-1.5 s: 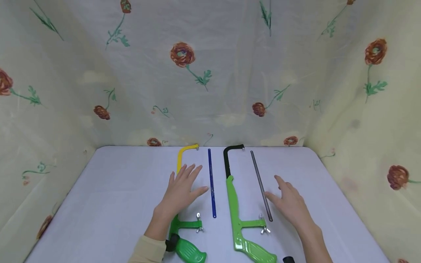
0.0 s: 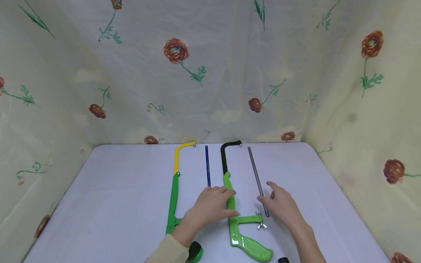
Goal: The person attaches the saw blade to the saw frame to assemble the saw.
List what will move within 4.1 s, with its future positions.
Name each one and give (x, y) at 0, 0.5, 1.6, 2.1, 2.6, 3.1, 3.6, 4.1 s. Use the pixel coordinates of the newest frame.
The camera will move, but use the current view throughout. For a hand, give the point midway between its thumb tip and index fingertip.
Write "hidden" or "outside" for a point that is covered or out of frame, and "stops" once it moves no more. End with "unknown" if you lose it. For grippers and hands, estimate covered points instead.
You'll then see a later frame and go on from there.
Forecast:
left hand: (243, 197) (248, 204) (250, 217) stops
right hand: (267, 186) (265, 188) (266, 197) (266, 198) (272, 203) (274, 204) (277, 203) (279, 204)

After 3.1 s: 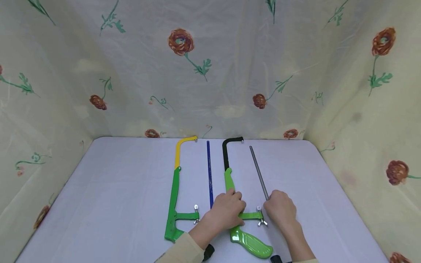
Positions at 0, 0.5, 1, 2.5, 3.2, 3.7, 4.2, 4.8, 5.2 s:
gray metal saw blade: (261, 180) (263, 180) (264, 180) (264, 181) (258, 181) (257, 176) stops
right hand: (275, 201) (278, 200) (280, 201) (282, 200) (275, 198) (272, 195) (270, 191) stops

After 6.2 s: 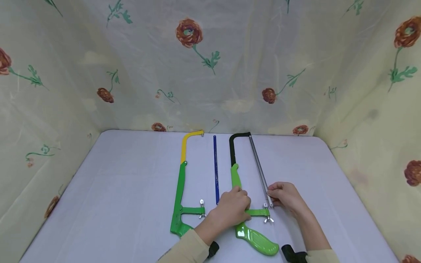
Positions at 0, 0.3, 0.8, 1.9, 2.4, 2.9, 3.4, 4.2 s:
right hand: (271, 188) (269, 188) (268, 189) (268, 190) (268, 190) (267, 190) (269, 195) (272, 205)

